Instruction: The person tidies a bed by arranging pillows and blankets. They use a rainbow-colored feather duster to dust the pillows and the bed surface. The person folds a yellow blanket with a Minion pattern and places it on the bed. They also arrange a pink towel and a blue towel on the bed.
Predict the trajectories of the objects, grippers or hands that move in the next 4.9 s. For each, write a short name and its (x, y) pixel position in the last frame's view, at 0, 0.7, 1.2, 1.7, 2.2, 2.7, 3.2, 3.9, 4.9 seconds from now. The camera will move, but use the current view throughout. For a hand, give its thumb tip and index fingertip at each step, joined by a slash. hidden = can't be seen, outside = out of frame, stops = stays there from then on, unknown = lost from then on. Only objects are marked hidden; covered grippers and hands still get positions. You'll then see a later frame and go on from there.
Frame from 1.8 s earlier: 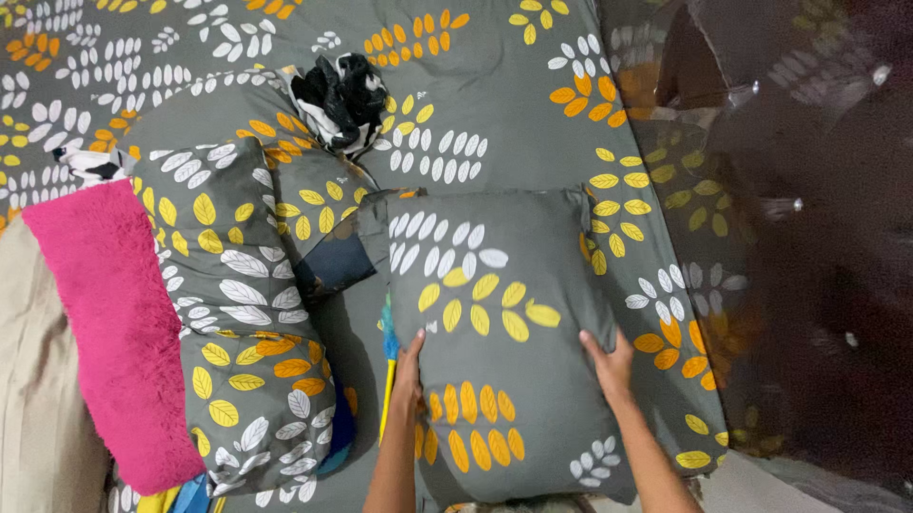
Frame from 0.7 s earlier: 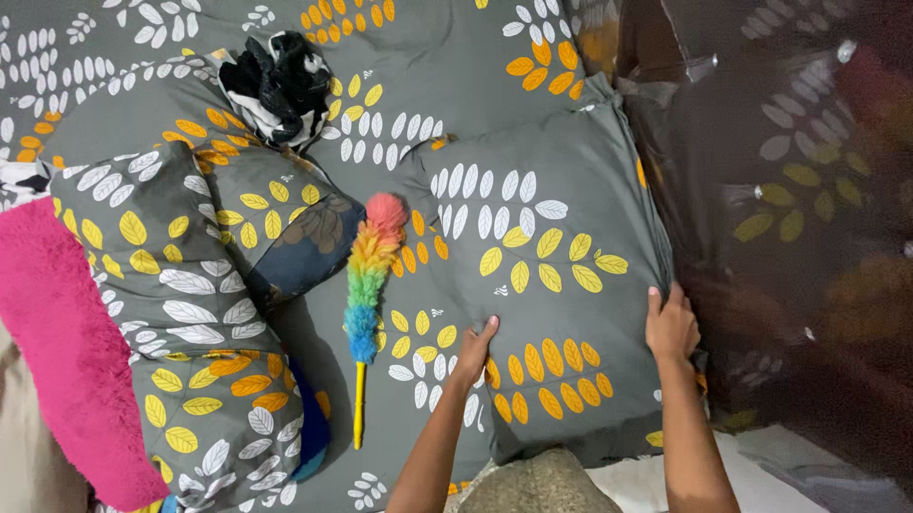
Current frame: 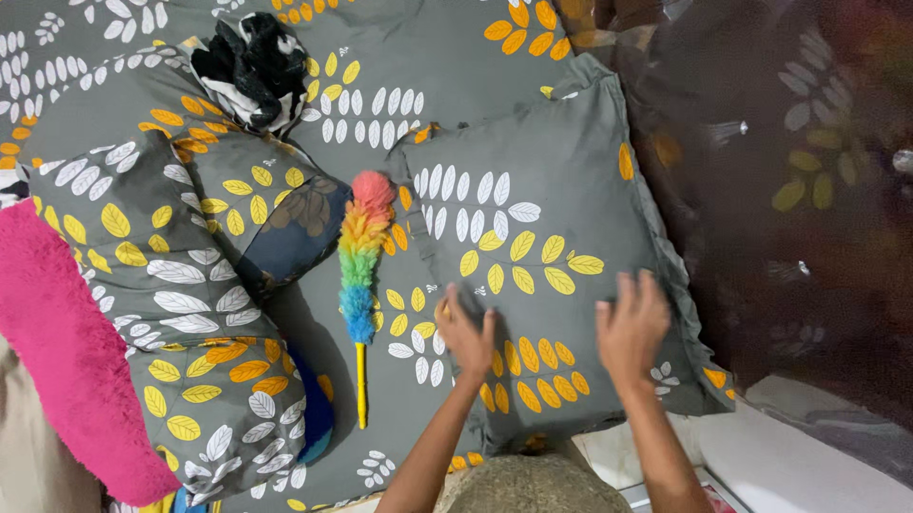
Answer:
long gray leaf-print bolster: (168, 313) (168, 313) (168, 313) (168, 313) (168, 313) (171, 329) (119, 358) (110, 346) (38, 402)
left hand: (492, 312)/(449, 288) (553, 345)/(541, 307) (555, 398)/(558, 359) (358, 375)/(327, 353) (153, 406)/(71, 437) (134, 465)/(135, 438) (80, 498)/(72, 474) outside/(63, 494) (178, 335)/(161, 341)
right hand: (600, 305)/(624, 276) (637, 290)/(648, 260) (584, 348)/(596, 316) (541, 307)/(551, 275) (326, 335)/(327, 304) (182, 296)/(197, 289) (70, 310)/(87, 293) (59, 284)/(50, 294) (241, 300)/(251, 291)

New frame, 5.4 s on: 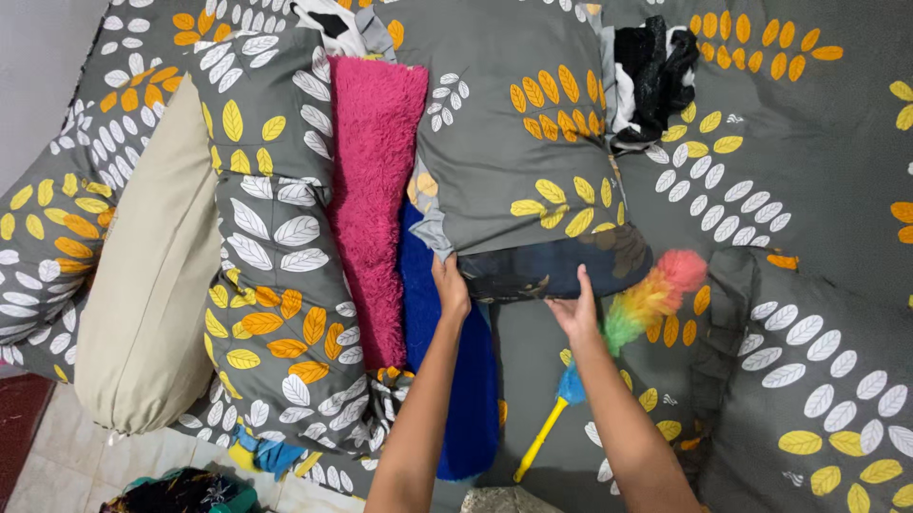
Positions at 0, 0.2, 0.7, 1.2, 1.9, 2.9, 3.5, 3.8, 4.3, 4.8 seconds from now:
gray leaf-print pillow with navy insert: (521, 150) (521, 147) (500, 257) (498, 313) (507, 296) (510, 301) (503, 319) (511, 313) (499, 324) (500, 319)
left hand: (454, 249)/(455, 235) (451, 255)/(456, 246) (375, 395)/(383, 385) (427, 462)/(448, 452) (473, 402)/(470, 383) (451, 502)/(453, 494) (462, 486)/(461, 468) (494, 510)/(497, 488) (531, 505)/(564, 495) (494, 483)/(517, 469)
right hand: (582, 269)/(567, 265) (583, 261)/(574, 256) (527, 429)/(518, 419) (503, 505)/(489, 495) (529, 469)/(543, 441) (498, 415)/(514, 420) (497, 506)/(504, 466) (521, 485)/(528, 459) (530, 505)/(532, 494) outside/(572, 503)

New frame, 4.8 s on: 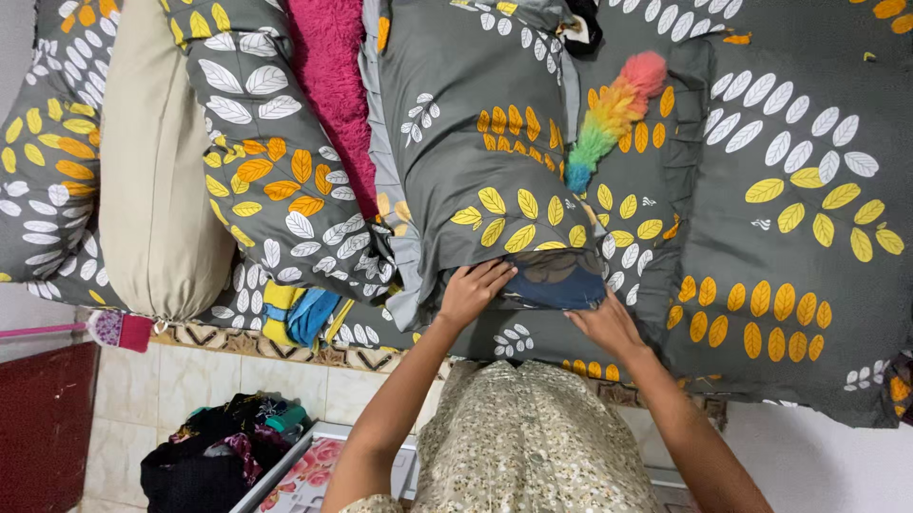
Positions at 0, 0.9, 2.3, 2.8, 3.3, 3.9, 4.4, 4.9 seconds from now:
gray leaf-print pillow with navy insert: (482, 150) (482, 159) (471, 167) (460, 168) (469, 168) (487, 170) (487, 178) (486, 183)
left hand: (495, 286)/(514, 268) (524, 295)/(540, 282) (458, 330)/(460, 321) (448, 316)/(445, 305) (441, 299)/(428, 290) (516, 319)/(536, 296) (503, 322)/(502, 307) (398, 313)/(397, 320)
right hand: (569, 315)/(570, 305) (535, 305)/(542, 301) (472, 305)/(459, 272) (495, 335)/(490, 322) (488, 324)/(492, 317) (571, 279)/(562, 272) (521, 332)/(525, 322) (505, 336)/(509, 332)

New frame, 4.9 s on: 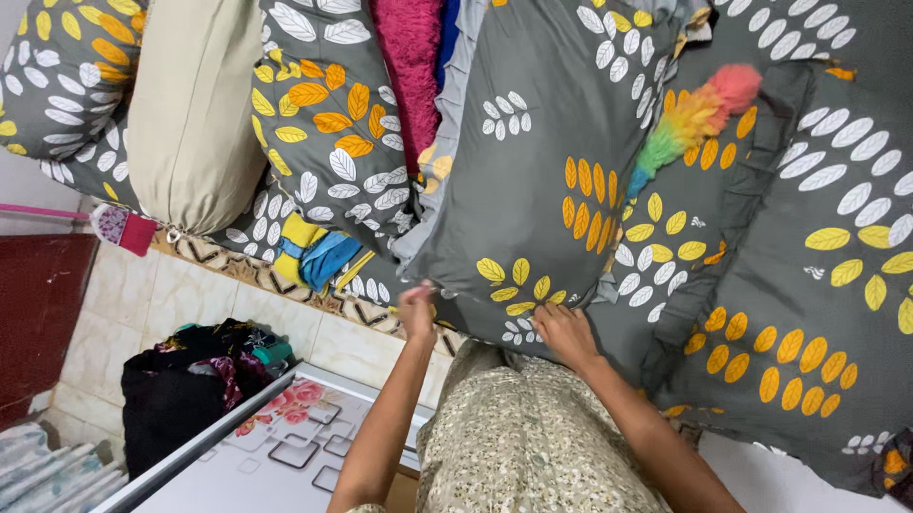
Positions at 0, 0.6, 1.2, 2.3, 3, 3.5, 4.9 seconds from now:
gray leaf-print pillow with navy insert: (545, 160) (563, 140) (713, 209) (683, 223) (844, 321) (911, 342) (854, 341)
left hand: (425, 280)/(422, 286) (496, 231)/(479, 215) (668, 317)/(682, 290) (582, 217)/(557, 208) (671, 276)/(672, 273) (749, 314)/(713, 292) (741, 221)/(709, 213)
right hand: (536, 322)/(541, 319) (582, 211)/(598, 186) (801, 317)/(767, 297) (725, 262)/(737, 271) outside outside (666, 429)/(658, 427)

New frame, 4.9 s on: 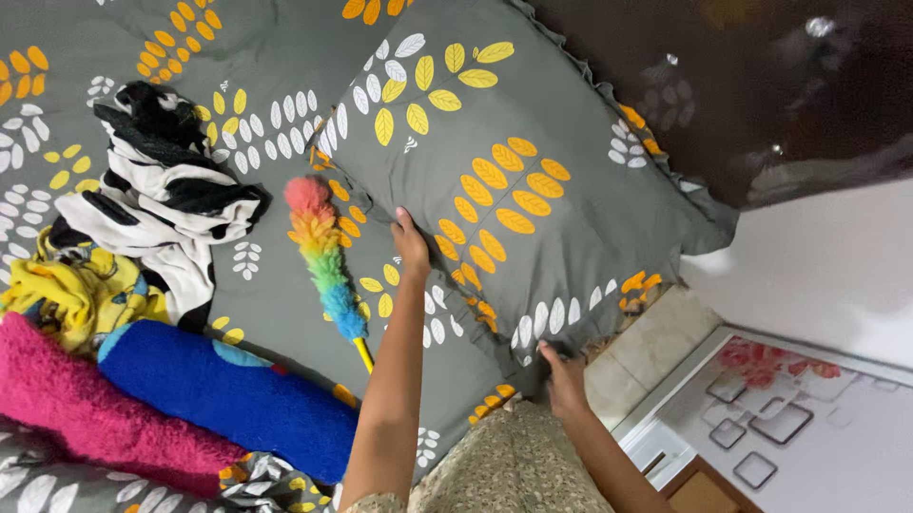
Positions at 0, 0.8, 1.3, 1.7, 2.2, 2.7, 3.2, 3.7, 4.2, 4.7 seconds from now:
gray leaf-print pillow with navy insert: (514, 178) (496, 189) (498, 191) (494, 199) (499, 196) (511, 200) (518, 185) (522, 188) (484, 183) (459, 175)
left hand: (399, 211)/(400, 219) (496, 316)/(515, 310) (496, 313)/(518, 312) (513, 322)/(540, 326) (468, 298)/(499, 291) (476, 337)/(505, 338) (490, 306)/(491, 324) (434, 265)/(399, 253) (549, 256)/(531, 213) (507, 173)/(479, 137)
right hand: (550, 345)/(563, 341) (566, 343)/(552, 331) (568, 345)/(546, 334) (584, 333)/(561, 321) (567, 317)/(544, 319) (609, 338)/(582, 333) (637, 316)/(630, 312) (658, 284)/(648, 281) (672, 240)/(678, 246) (542, 203)/(561, 161)

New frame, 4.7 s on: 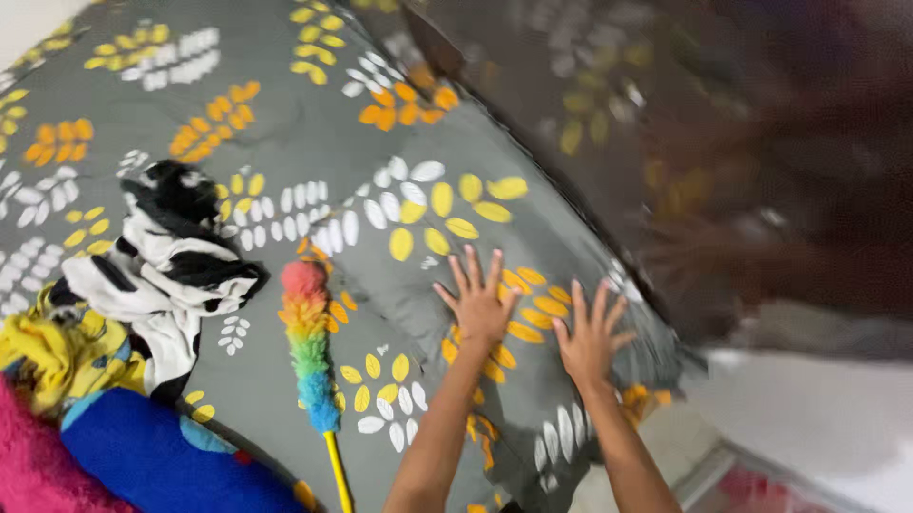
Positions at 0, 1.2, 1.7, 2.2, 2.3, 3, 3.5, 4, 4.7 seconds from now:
long gray leaf-print bolster: outside outside outside outside outside outside (119, 504) (177, 500) (87, 476)
left hand: (521, 287)/(497, 249) (296, 436)/(249, 427) outside outside outside (130, 509)/(164, 487) (67, 507)/(84, 482) (109, 489)/(56, 504) outside
right hand: (554, 320)/(577, 282) (360, 385)/(349, 355) (250, 487)/(240, 460) outside/(162, 464) outside/(168, 477) (316, 512)/(319, 476) (319, 506)/(317, 475) (276, 456)/(276, 433) (89, 352)/(92, 345)

